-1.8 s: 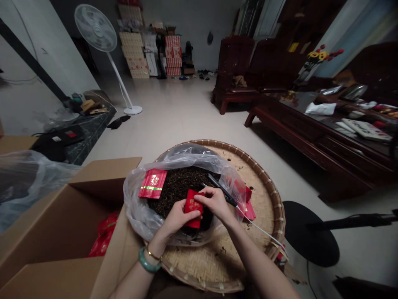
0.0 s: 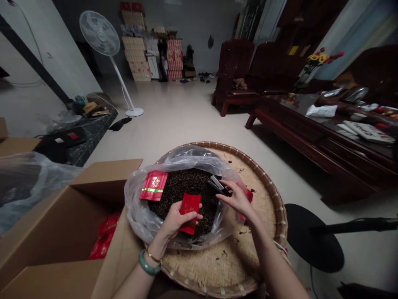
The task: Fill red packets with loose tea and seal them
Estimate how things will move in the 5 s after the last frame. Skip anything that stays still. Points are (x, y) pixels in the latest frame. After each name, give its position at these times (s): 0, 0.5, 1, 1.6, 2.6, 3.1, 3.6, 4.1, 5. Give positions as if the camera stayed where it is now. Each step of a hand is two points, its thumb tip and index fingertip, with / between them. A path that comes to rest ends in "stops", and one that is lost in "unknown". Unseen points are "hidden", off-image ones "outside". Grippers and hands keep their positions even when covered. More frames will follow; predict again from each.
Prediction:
red tea packet: (190, 213) (191, 214) (193, 215) (194, 219) (194, 215) (194, 210) (196, 212) (191, 222) (92, 256)
black handheld heat sealer: (223, 189) (211, 204) (211, 202) (207, 201) (207, 199) (218, 191) (226, 195) stops
left hand: (199, 213)/(198, 204) (201, 219)/(199, 209) (202, 217)/(200, 211) (204, 220)/(201, 214) (202, 216)/(200, 211) (201, 215)/(199, 210) (203, 212)/(200, 203) (193, 197)/(196, 206) (159, 186)/(160, 179)
right hand: (217, 195)/(217, 182) (210, 215)/(206, 199) (210, 209)/(207, 202) (205, 209)/(202, 200) (205, 205)/(203, 198) (212, 196)/(212, 188) (201, 196)/(201, 198) (198, 201)/(198, 208) (189, 194)/(187, 187)

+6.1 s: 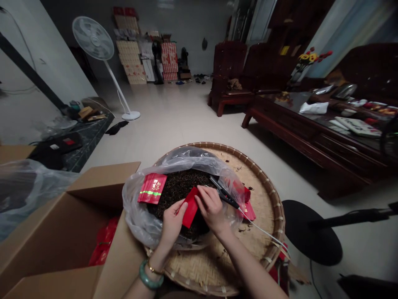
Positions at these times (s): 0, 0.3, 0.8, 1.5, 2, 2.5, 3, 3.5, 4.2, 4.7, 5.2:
red tea packet: (190, 207) (191, 211) (194, 208) (192, 205) (188, 206) (165, 196) (163, 196) (164, 196) (167, 197) (172, 198) (164, 197)
left hand: (187, 204)/(189, 199) (189, 206)/(191, 202) (185, 202)/(188, 198) (188, 208)/(185, 193) (187, 210)/(189, 196) (169, 199)/(164, 192) (167, 198)/(162, 192) (168, 198)/(162, 190) (170, 199)/(166, 192) (174, 200)/(171, 192) (168, 198)/(163, 190)
right hand: (199, 197)/(195, 186) (199, 200)/(196, 200) (195, 206)/(188, 207) (199, 204)/(190, 206) (203, 197)/(194, 207) (182, 192)/(173, 182) (183, 193)/(178, 182) (189, 189)/(191, 184) (198, 183)/(196, 186) (198, 184)/(195, 185) (179, 197)/(181, 194)

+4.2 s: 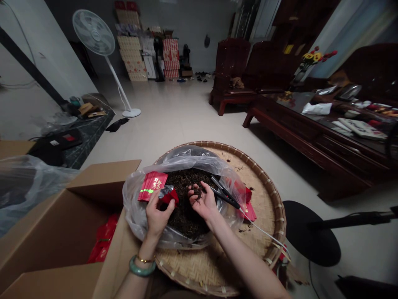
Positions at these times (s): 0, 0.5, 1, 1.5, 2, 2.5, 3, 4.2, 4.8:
red tea packet: (169, 197) (173, 198) (166, 196) (174, 197) (181, 199) (183, 200) (187, 202) stops
left hand: (171, 198)/(167, 191) (176, 200)/(173, 191) (169, 197)/(164, 189) (176, 199)/(174, 191) (183, 203)/(180, 191) (185, 205)/(179, 189) (187, 205)/(189, 199) stops
right hand: (199, 183)/(197, 186) (200, 184)/(196, 185) (181, 197)/(183, 193) (201, 183)/(195, 180) (199, 185)/(196, 181) (204, 184)/(200, 178) (211, 177)/(207, 176) (201, 177)/(197, 178) (198, 174)/(193, 177)

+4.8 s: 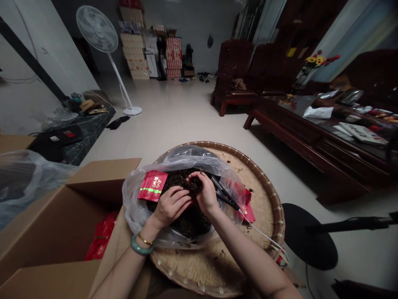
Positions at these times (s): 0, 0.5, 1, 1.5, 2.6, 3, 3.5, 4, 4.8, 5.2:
right hand: (199, 174)/(194, 176) (195, 177)/(190, 179) (192, 196)/(182, 188) (195, 197)/(189, 190) (195, 198)/(188, 195) (197, 197)/(191, 188) (195, 197)/(188, 198) (199, 200)/(188, 197) (191, 198)/(183, 185) (189, 202)/(185, 196)

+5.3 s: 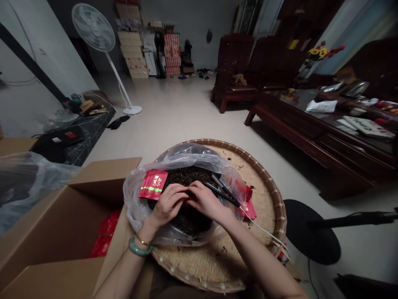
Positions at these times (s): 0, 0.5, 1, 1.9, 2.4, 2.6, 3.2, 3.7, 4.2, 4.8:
red tea packet: (188, 199) (187, 198) (184, 197) (185, 200) (185, 202) (186, 198) (190, 199) (189, 203) (187, 209) (190, 210)
left hand: (182, 198)/(189, 197) (181, 200)/(189, 197) (175, 194)/(179, 189) (179, 197)/(182, 194) (180, 202)/(181, 194) (182, 201)/(187, 192) (197, 203)/(195, 188) (194, 207)/(197, 195) (197, 215)/(198, 205) (196, 200)/(198, 201)
right hand: (188, 202)/(185, 195) (190, 197)/(185, 198) (187, 198)/(183, 198) (191, 204)/(189, 201) (188, 207)/(191, 206) (188, 206)/(192, 202) (193, 194)/(193, 188) (201, 187)/(197, 188) (191, 210)/(187, 209) (194, 193)/(196, 194)

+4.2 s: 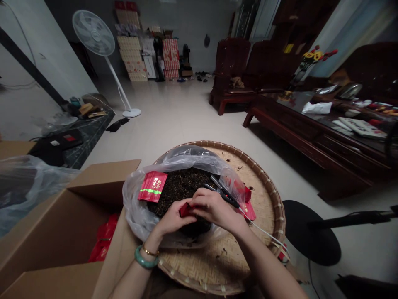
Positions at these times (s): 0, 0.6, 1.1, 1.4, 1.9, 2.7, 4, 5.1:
black handheld heat sealer: (225, 194) (225, 194) (225, 194) (225, 194) (222, 189) (212, 201) (209, 195) (216, 188)
red tea packet: (187, 210) (190, 211) (193, 210) (193, 209) (191, 207) (193, 211) (197, 215) (197, 208)
left hand: (197, 215)/(198, 206) (196, 201)/(198, 202) (203, 209)/(198, 205) (203, 208)/(199, 203) (201, 204)/(198, 199) (203, 214)/(201, 208) (205, 209)/(202, 207) (200, 205)/(198, 202)
right hand: (190, 210)/(187, 210) (194, 194)/(195, 195) (191, 197)/(193, 197) (194, 196)/(196, 198) (213, 189)/(215, 179) (208, 209)/(203, 199) (206, 200)/(201, 194) (209, 192)/(207, 185)

